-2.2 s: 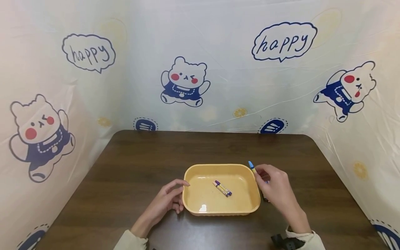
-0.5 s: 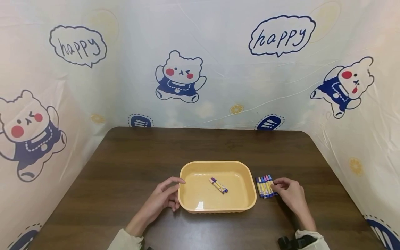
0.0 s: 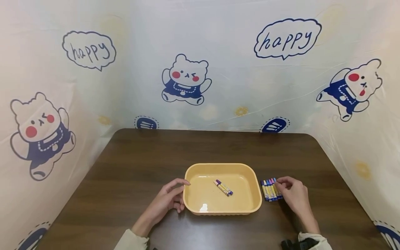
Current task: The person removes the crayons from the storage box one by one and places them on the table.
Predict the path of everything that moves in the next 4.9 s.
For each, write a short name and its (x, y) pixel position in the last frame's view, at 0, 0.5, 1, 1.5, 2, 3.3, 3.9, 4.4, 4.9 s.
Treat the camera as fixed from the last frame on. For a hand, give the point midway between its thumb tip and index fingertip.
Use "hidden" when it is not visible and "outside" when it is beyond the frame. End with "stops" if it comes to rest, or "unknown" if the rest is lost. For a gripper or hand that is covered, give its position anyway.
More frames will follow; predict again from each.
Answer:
pale peach crayon: (222, 188) (222, 188) (222, 188) hidden hidden hidden (222, 188) (225, 179) (239, 182)
right hand: (271, 183) (254, 174) (222, 177) (206, 188) (208, 187) (207, 184) (217, 191) (220, 182) (234, 185)

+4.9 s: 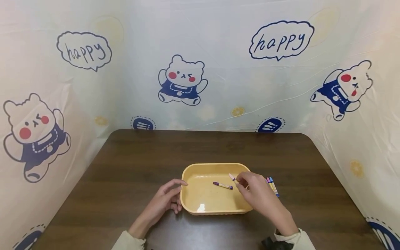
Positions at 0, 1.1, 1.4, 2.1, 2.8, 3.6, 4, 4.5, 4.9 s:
pale peach crayon: (236, 181) (282, 181) (280, 185) (278, 185) stops
right hand: (231, 184) (275, 182) (274, 185) (273, 185) (273, 185) (272, 184) (262, 177) (238, 173) (222, 176)

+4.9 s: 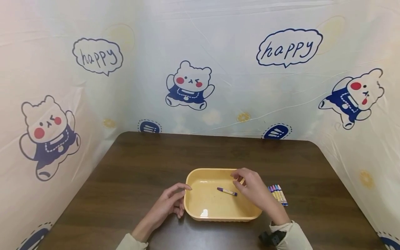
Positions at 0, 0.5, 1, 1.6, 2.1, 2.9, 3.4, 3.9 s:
purple crayon: (227, 192) (227, 190) (226, 192) (225, 192) (229, 184) (250, 183) (274, 183) (285, 187)
right hand: (227, 181) (224, 192) (222, 194) (220, 194) (225, 187) (247, 186) (269, 185) (281, 191)

